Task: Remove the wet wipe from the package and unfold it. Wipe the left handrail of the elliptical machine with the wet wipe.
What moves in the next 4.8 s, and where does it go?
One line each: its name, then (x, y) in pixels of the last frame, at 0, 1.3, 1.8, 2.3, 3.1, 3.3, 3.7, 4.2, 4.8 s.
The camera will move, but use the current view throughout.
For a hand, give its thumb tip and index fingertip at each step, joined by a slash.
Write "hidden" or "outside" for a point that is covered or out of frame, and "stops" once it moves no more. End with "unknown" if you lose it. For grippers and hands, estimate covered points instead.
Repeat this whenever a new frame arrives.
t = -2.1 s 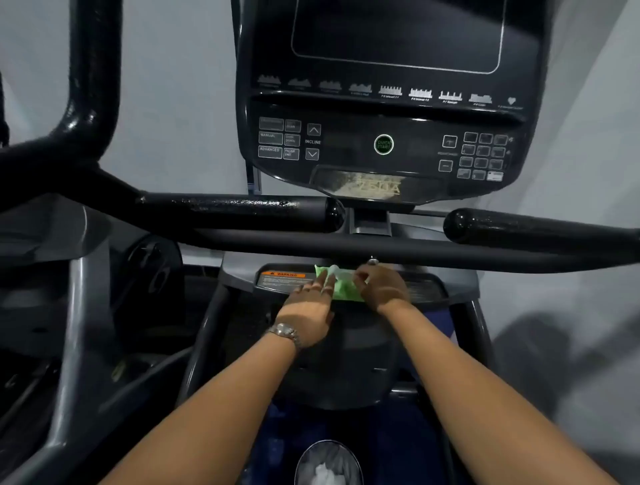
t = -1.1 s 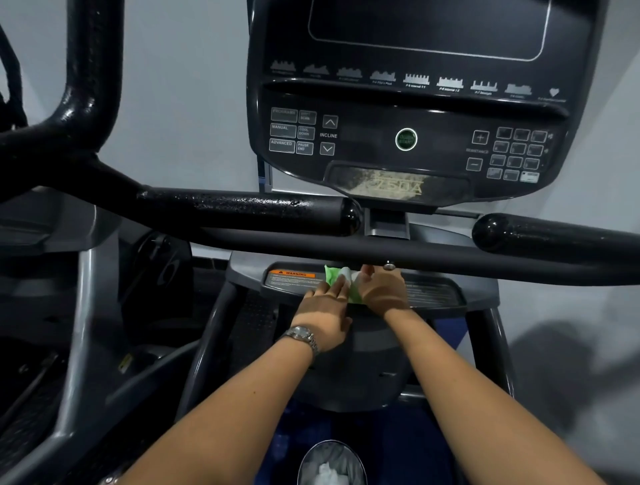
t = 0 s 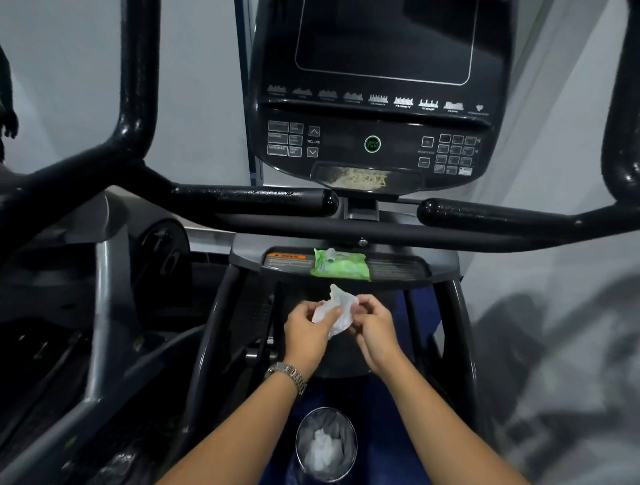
white wet wipe: (337, 309) outside outside outside outside outside hidden hidden hidden
left hand: (340, 307)/(329, 309) (208, 478)/(216, 484) outside outside outside unknown
right hand: (352, 309)/(346, 307) outside/(274, 478) outside outside outside outside unknown

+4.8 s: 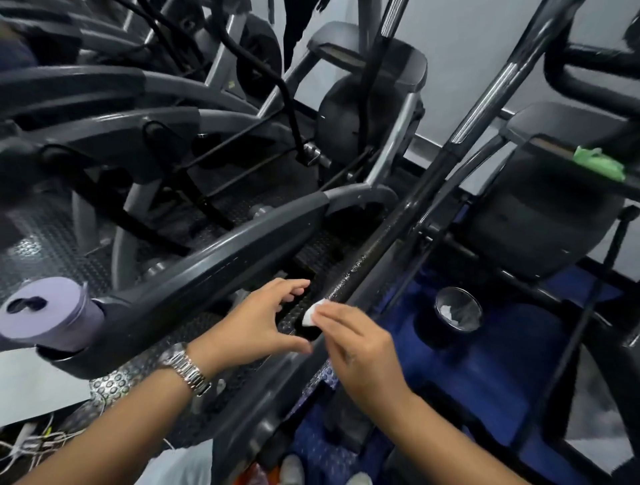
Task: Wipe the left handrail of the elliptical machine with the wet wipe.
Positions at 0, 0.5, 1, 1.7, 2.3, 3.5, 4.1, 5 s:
white wet wipe: (314, 313) (308, 314) (316, 308) (313, 313) (306, 316) (334, 305) stops
left hand: (319, 351)/(314, 281) (316, 343)/(317, 307) (318, 347)/(313, 291) (317, 348)/(312, 288) (316, 345)/(316, 290) (320, 349)/(319, 287) (319, 349)/(321, 285) (319, 348)/(320, 282)
right hand: (326, 324)/(315, 311) (320, 332)/(303, 318) (334, 320)/(316, 313) (331, 328)/(313, 319) (318, 340)/(301, 322) (342, 324)/(335, 301) (347, 309)/(337, 293) (347, 320)/(337, 295)

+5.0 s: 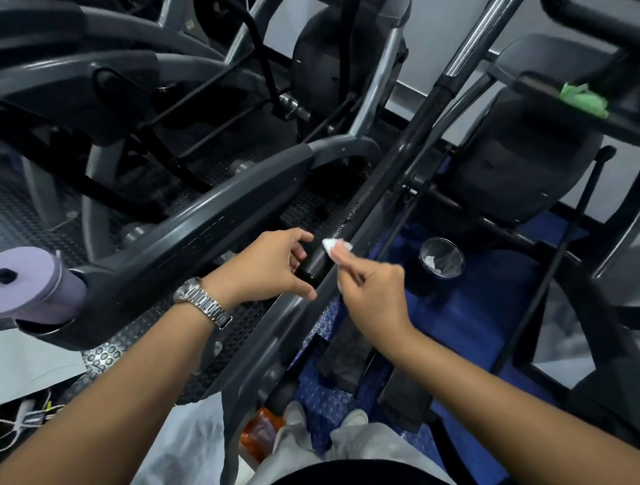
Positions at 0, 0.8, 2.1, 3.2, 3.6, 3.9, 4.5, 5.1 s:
white wet wipe: (335, 248) (340, 222) (330, 228) (367, 202) (368, 200) (368, 195) (348, 205) (341, 205)
left hand: (322, 296)/(317, 232) (329, 278)/(315, 239) (327, 280)/(314, 243) (346, 237)/(338, 216) stops
right hand: (348, 267)/(336, 242) (352, 238)/(332, 223) (353, 242)/(325, 235) (375, 224)/(363, 200) (373, 221)/(362, 196) (378, 215)/(364, 191) (361, 215)/(347, 208) (351, 216)/(337, 218)

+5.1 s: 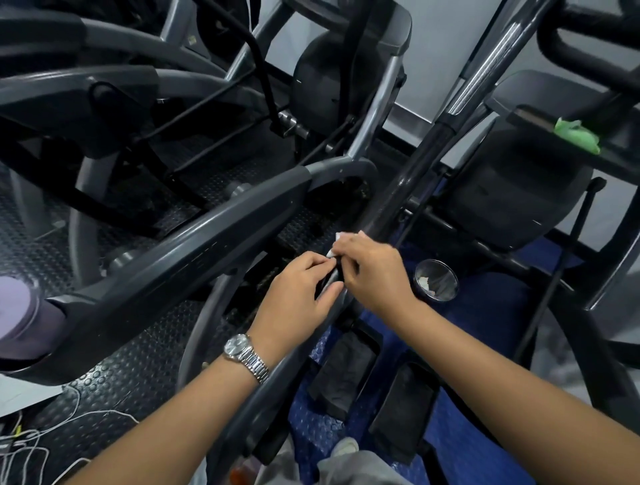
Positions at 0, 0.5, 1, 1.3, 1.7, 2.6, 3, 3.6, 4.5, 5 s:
white wet wipe: (340, 242) (352, 235) (369, 226) (380, 224) (383, 221) (385, 221) (382, 220) (376, 208) (380, 211) (386, 213)
left hand: (343, 280)/(337, 256) (345, 280)/(338, 254) (344, 254)/(347, 245) (359, 241)/(359, 233) (359, 244)/(359, 236) (359, 245)/(360, 237) (359, 245)/(360, 236) (359, 245)/(360, 238) (359, 241)/(360, 234) (374, 206)/(375, 203)
right hand: (350, 254)/(335, 254) (369, 246)/(350, 237) (373, 248)/(364, 225) (385, 241)/(375, 220) (387, 240)/(378, 220) (389, 235)/(378, 220) (389, 236)/(376, 215) (382, 223)/(368, 213) (389, 224)/(377, 209) (386, 223)/(384, 217)

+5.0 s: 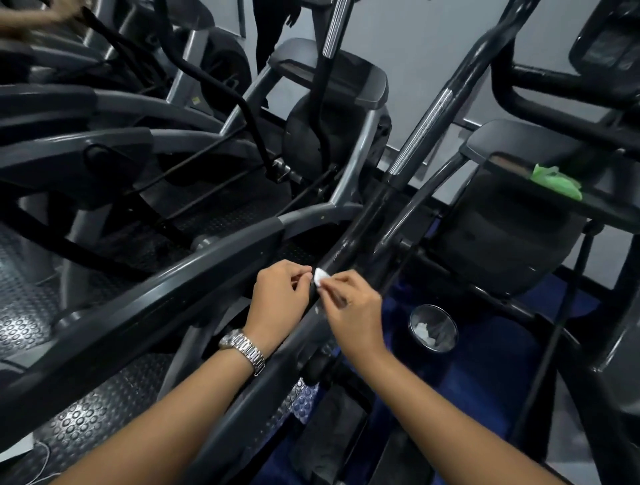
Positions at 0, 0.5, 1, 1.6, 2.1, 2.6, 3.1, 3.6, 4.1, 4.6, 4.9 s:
white wet wipe: (321, 277) (350, 253) (341, 260) (343, 250) (340, 256) (333, 245) (318, 260) (329, 245) (331, 247) (349, 233) (348, 230)
right hand: (322, 288)/(319, 282) (351, 255)/(349, 252) (341, 265)/(338, 262) (342, 254)/(341, 253) (338, 258)/(336, 256) (333, 250)/(332, 252) (328, 265)/(321, 262) (344, 252)/(330, 247) (355, 262)/(332, 249) (370, 245)/(349, 233) (359, 238)/(349, 227)

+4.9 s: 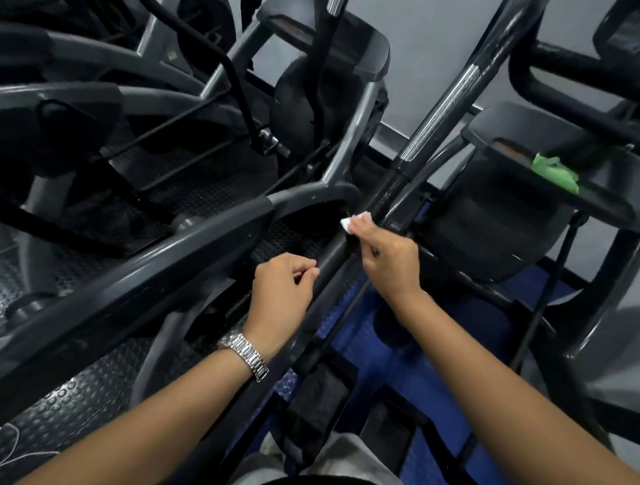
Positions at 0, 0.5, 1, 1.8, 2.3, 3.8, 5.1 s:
white wet wipe: (352, 222) (354, 233) (362, 244) (386, 219) (378, 227) (374, 210) (395, 177)
left hand: (316, 266)/(317, 260) (316, 266)/(317, 261) (315, 267)/(318, 262) (316, 266)/(319, 261) (320, 261)/(322, 256) (352, 239)/(349, 225) (351, 238)/(349, 224)
right hand: (363, 231)/(353, 218) (353, 249)/(353, 233) (366, 234)/(373, 225) (394, 205)/(398, 198) (385, 209)/(386, 202) (377, 213)/(374, 204) (392, 187)/(379, 170)

